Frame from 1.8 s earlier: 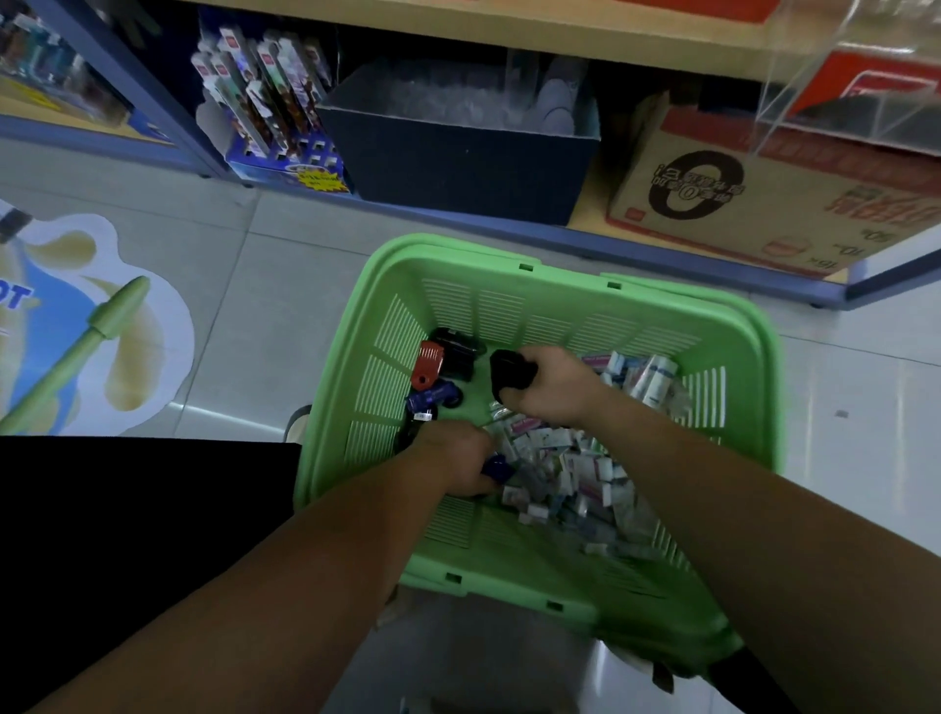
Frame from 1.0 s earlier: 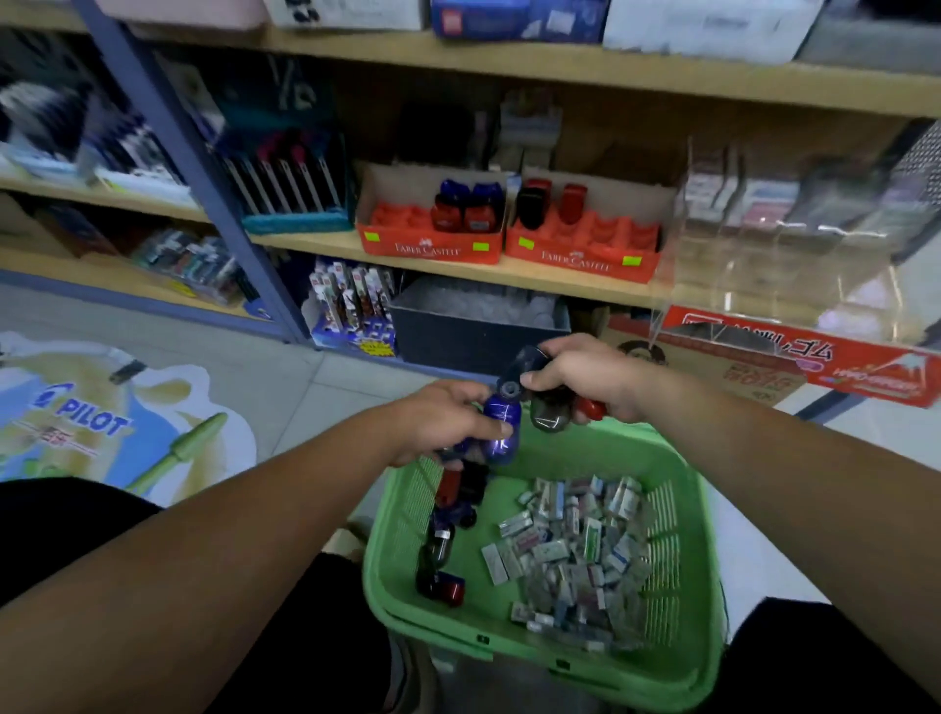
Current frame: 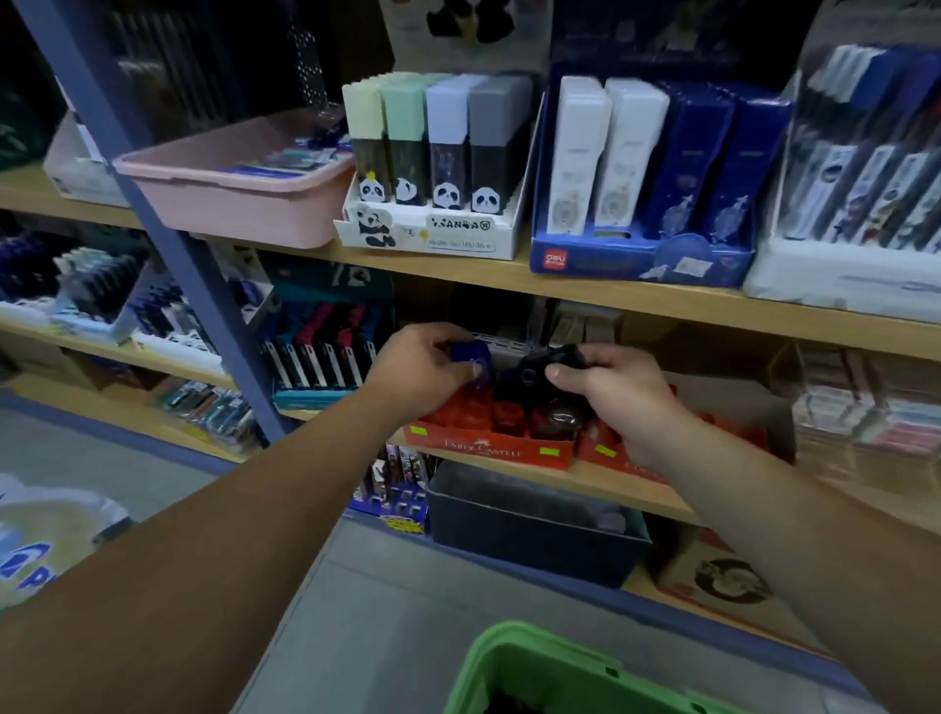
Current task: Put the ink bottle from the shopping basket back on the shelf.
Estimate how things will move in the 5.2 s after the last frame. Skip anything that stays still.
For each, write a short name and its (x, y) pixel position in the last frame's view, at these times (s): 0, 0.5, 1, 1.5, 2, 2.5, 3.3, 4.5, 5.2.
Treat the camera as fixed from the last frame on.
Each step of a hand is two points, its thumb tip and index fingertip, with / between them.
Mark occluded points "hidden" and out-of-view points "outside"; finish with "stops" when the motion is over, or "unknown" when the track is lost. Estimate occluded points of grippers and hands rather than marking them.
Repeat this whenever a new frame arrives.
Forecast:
small blue bottle: (470, 358) (477, 382) stops
blue bottle: hidden hidden hidden (546, 407) (600, 404) (572, 415) (608, 415) hidden hidden
black bottle: (550, 365) (547, 372) (511, 369) (664, 386) (693, 397) (657, 408) hidden hidden hidden
small black bottle: (557, 418) (556, 420) (540, 410) (709, 412) hidden hidden (689, 452) (579, 388) (438, 367)
left hand: (478, 364)/(471, 338) (478, 379)/(483, 356) (493, 371)/(493, 368) (574, 330)/(585, 388) (609, 441)/(607, 403) (585, 433)/(567, 408) (606, 429)/(608, 397) (593, 409)/(592, 360) (438, 378)/(437, 347)
right hand: (545, 364)/(551, 357) (548, 367)/(553, 357) (524, 372)/(523, 349) (671, 369)/(687, 366) (690, 386)/(694, 367) (659, 400)/(664, 382) (652, 408)/(643, 390) (598, 367)/(602, 379) (515, 386)/(530, 347)

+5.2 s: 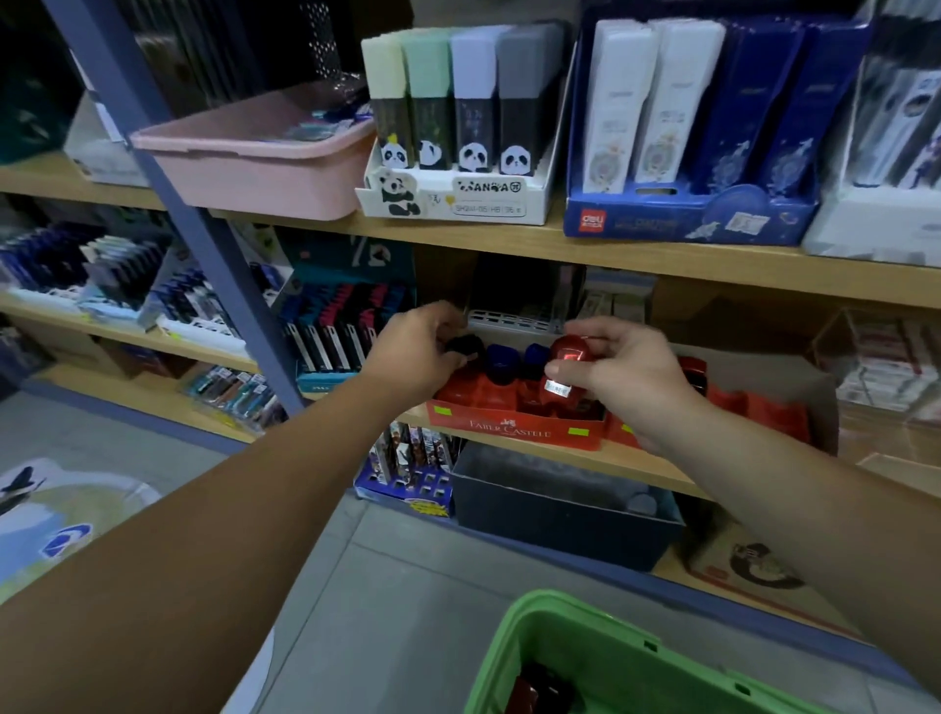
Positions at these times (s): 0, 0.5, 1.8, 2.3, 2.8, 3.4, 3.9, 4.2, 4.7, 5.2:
small red bottle: (565, 368) (597, 327) (482, 382) (494, 394) stops
left hand: (463, 358)/(462, 326) (462, 351)/(470, 327) (490, 388)/(498, 365) (487, 389)/(498, 380) (501, 429)/(498, 413) outside outside outside outside outside
right hand: (545, 363)/(560, 322) (579, 326)/(605, 302) (529, 402)/(550, 350) (532, 414)/(549, 357) (529, 504)/(553, 468) outside outside outside outside outside

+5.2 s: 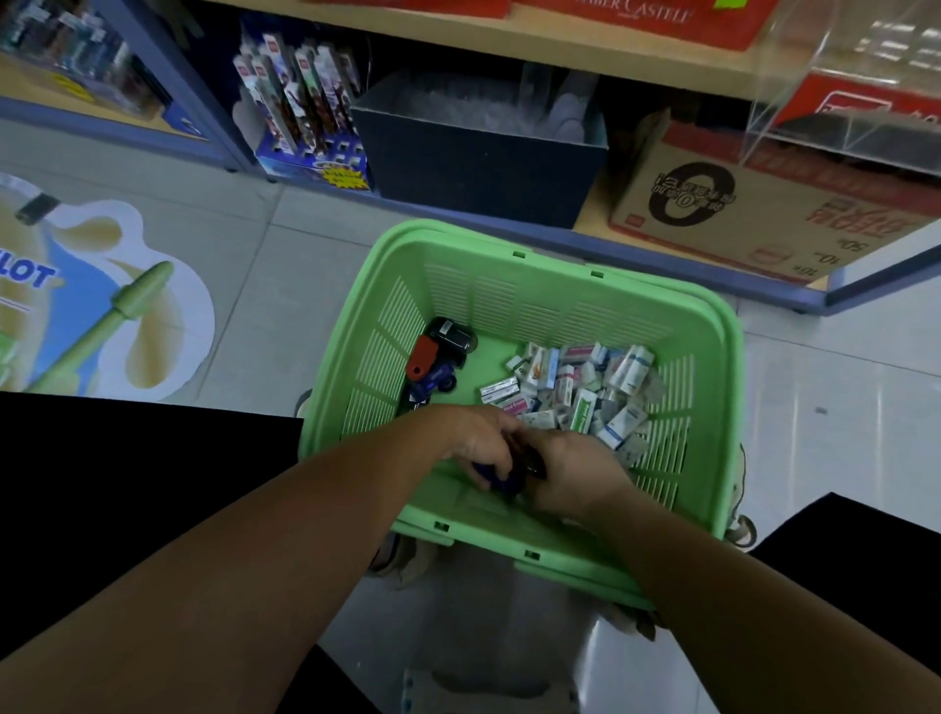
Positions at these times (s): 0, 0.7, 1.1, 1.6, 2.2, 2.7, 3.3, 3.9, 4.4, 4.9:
red bottle: hidden hidden (535, 377) (583, 38) outside outside outside outside stops
small black bottle: hidden (579, 416) (587, 379) (706, 81) outside outside outside outside outside outside
blue bottle: (497, 473) (523, 487) (476, 395) (487, 165) (570, 126) (502, 70) (472, 56) outside outside outside
left hand: (498, 481)/(532, 450) (570, 474)/(553, 465) (517, 407)/(551, 367) (558, 96)/outside outside outside outside outside outside outside
right hand: (516, 480)/(512, 436) (578, 382)/(551, 408) (572, 352)/(557, 372) outside/(612, 45) outside outside outside outside outside outside

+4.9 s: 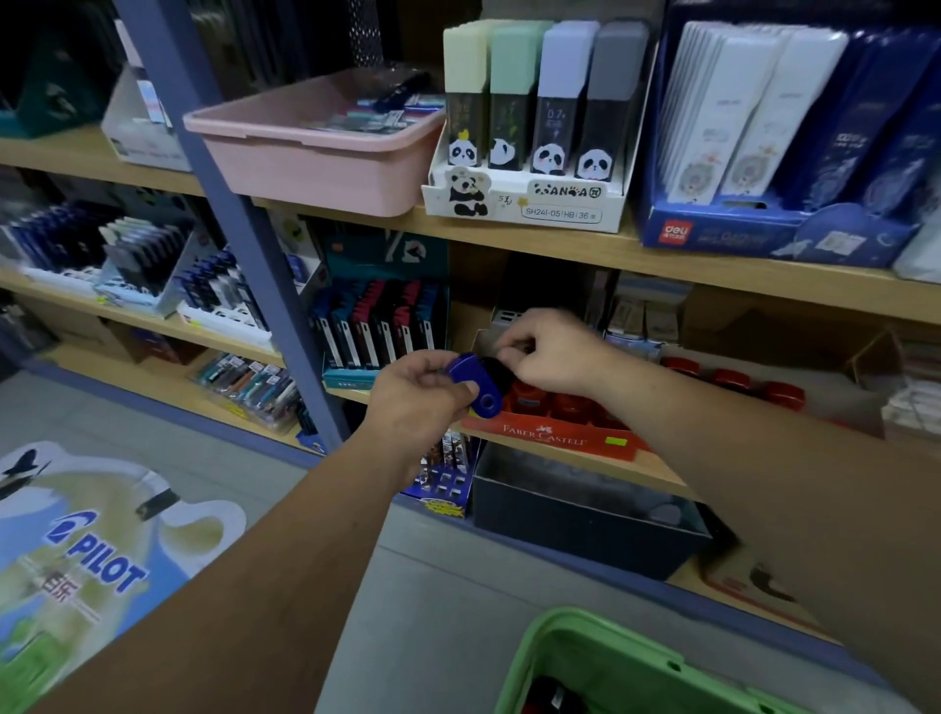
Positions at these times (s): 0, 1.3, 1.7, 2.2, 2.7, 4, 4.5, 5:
blue bottle: (476, 384) (712, 410) stops
red bottle: outside outside outside outside outside outside (625, 668) (754, 484)
blue bottle: hidden hidden hidden hidden hidden outside (646, 711) (753, 531)
blue bottle: hidden hidden hidden hidden hidden outside outside (847, 525)
small black bottle: outside outside outside hidden hidden outside outside (749, 563)
left hand: (473, 390)/(464, 364) (635, 472)/(653, 451) (593, 678)/(615, 679) outside outside outside outside/(643, 630) (768, 521)/(766, 455)
right hand: (499, 354)/(491, 353) (741, 432)/(737, 395) outside outside/(572, 689) (572, 696)/(561, 693) outside (667, 643)/(620, 669) (785, 559)/(744, 497)

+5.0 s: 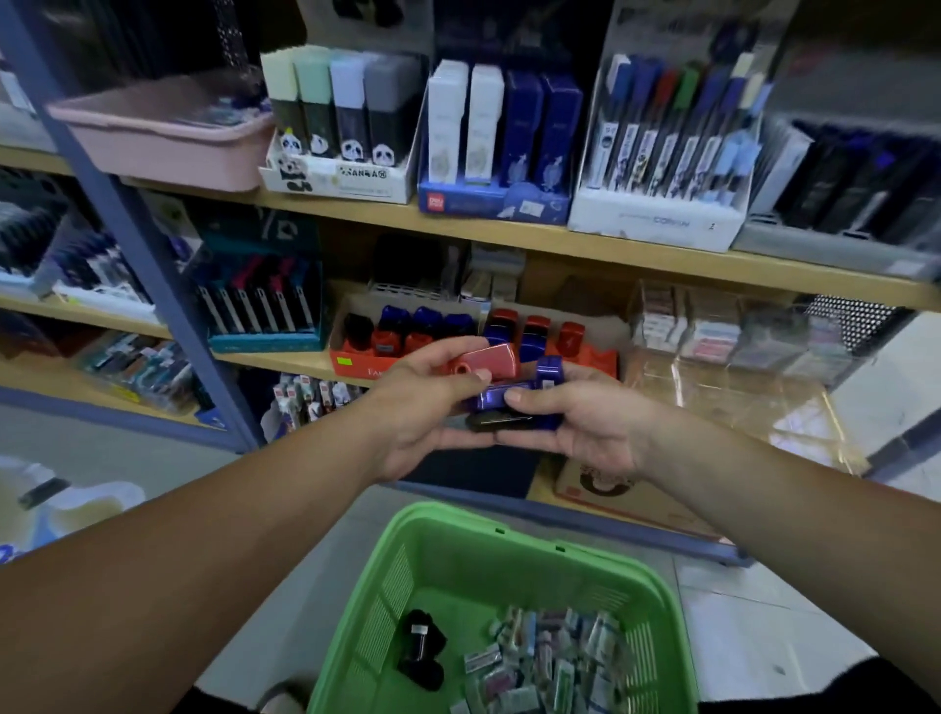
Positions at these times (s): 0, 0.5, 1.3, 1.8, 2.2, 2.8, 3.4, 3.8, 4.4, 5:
red bottle: (487, 362) (573, 338) hidden hidden hidden hidden (607, 343) stops
blue bottle: (497, 397) (625, 352) (652, 345) (580, 318) (555, 333) hidden hidden hidden (570, 358) (570, 358)
blue bottle: (547, 386) (671, 345) (697, 348) (644, 327) (645, 326) (647, 333) (511, 334) (428, 303) (415, 307) (393, 304)
small black bottle: (497, 420) (566, 398) (658, 370) (611, 340) (605, 343) (594, 346) (413, 323) (327, 303) (349, 332) (351, 336)
left hand: (496, 384)/(500, 346) (584, 355)/(575, 332) (600, 319)/(620, 303) (585, 337)/(569, 311) (576, 349)/(573, 317) (568, 354)/(591, 313) (427, 348)/(416, 326) (337, 315)/(329, 293) (351, 342)/(354, 318) (334, 328)/(344, 316)
right hand: (507, 408)/(498, 380) (634, 358)/(644, 330) (659, 355)/(681, 322) (610, 334)/(629, 307) (612, 335)/(630, 316) (615, 353)/(629, 320) (476, 346)/(489, 344) (413, 313)/(428, 295) (413, 318)/(424, 290) (397, 301)/(400, 279)

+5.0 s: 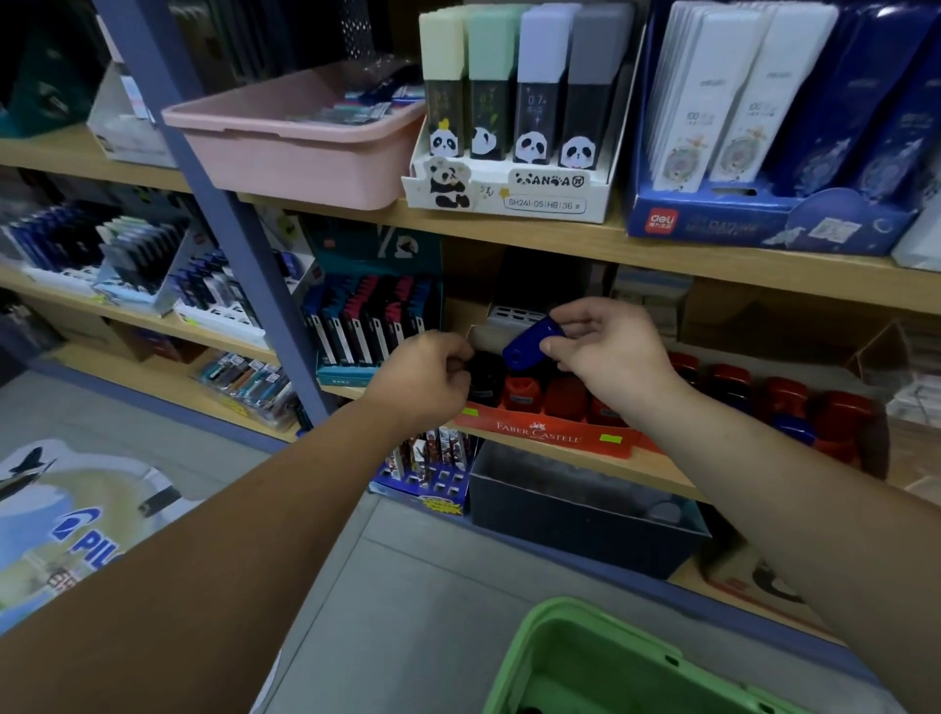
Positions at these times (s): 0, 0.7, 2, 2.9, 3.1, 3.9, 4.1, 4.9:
blue bottle: (532, 343) (831, 384) (859, 453) stops
small black bottle: outside outside outside outside outside (501, 374) (489, 351) (487, 346)
black bottle: hidden hidden hidden outside outside (659, 437) (597, 381) (612, 393)
left hand: (460, 371)/(470, 355) (689, 435)/(702, 392) outside outside/(668, 707) outside/(695, 687) (530, 375)/(523, 352) (509, 344)/(516, 335) (479, 339)/(489, 328)
right hand: (543, 343)/(547, 314) (848, 384)/(839, 345) outside (652, 695)/outside (679, 670)/(635, 707) (623, 425)/(610, 365) (565, 365)/(569, 319) (590, 352)/(578, 323)

